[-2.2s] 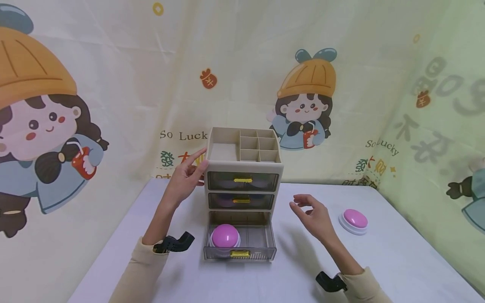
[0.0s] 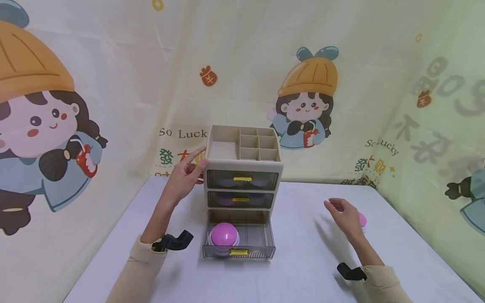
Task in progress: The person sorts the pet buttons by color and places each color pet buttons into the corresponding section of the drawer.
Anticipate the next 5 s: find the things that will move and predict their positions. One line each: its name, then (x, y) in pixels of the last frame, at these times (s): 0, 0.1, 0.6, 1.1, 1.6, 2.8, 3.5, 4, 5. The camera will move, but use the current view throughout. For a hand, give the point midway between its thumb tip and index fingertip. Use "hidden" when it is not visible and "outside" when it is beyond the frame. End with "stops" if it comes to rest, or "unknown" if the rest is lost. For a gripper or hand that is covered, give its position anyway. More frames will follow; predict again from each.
pink pet button: (361, 221) (361, 221) (361, 221) (361, 221) (361, 221) (351, 218) (352, 214) (347, 211) (331, 210)
right hand: (329, 203) (331, 202) (341, 203) (347, 204) (353, 205) (354, 216) (356, 210) (350, 207) (332, 205)

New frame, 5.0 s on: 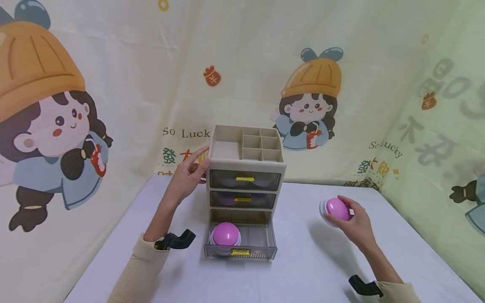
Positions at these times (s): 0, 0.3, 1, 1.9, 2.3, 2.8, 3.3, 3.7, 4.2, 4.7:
pink pet button: (335, 211) (331, 211) (321, 212) (310, 216) (302, 219) (294, 222) (287, 224) (280, 225) (270, 225) (261, 227)
right hand: (335, 207) (330, 207) (318, 211) (308, 213) (299, 216) (289, 221) (281, 226) (275, 226) (264, 226) (255, 227)

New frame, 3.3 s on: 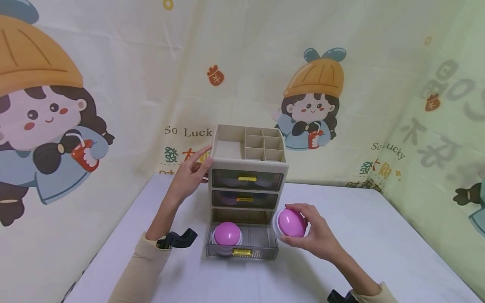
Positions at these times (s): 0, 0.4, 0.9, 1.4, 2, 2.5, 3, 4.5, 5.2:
pink pet button: (289, 224) (282, 223) (273, 223) (264, 225) (258, 229) (257, 227) (256, 219) stops
right hand: (283, 225) (277, 225) (267, 226) (257, 226) (252, 230) (256, 228) (257, 234) (244, 285) (244, 267)

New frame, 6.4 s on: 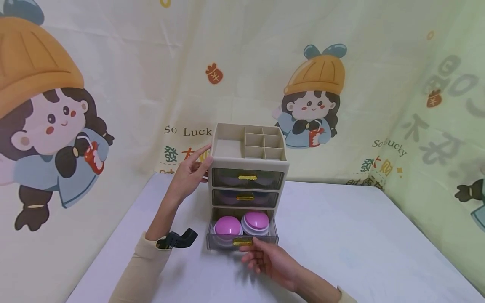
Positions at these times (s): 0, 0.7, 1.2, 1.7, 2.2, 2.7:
translucent drawer with yellow handle: (242, 235) (243, 224) (243, 220) (243, 216) stops
right hand: (246, 248) (246, 232) (246, 227) (246, 222) (245, 219) (252, 225)

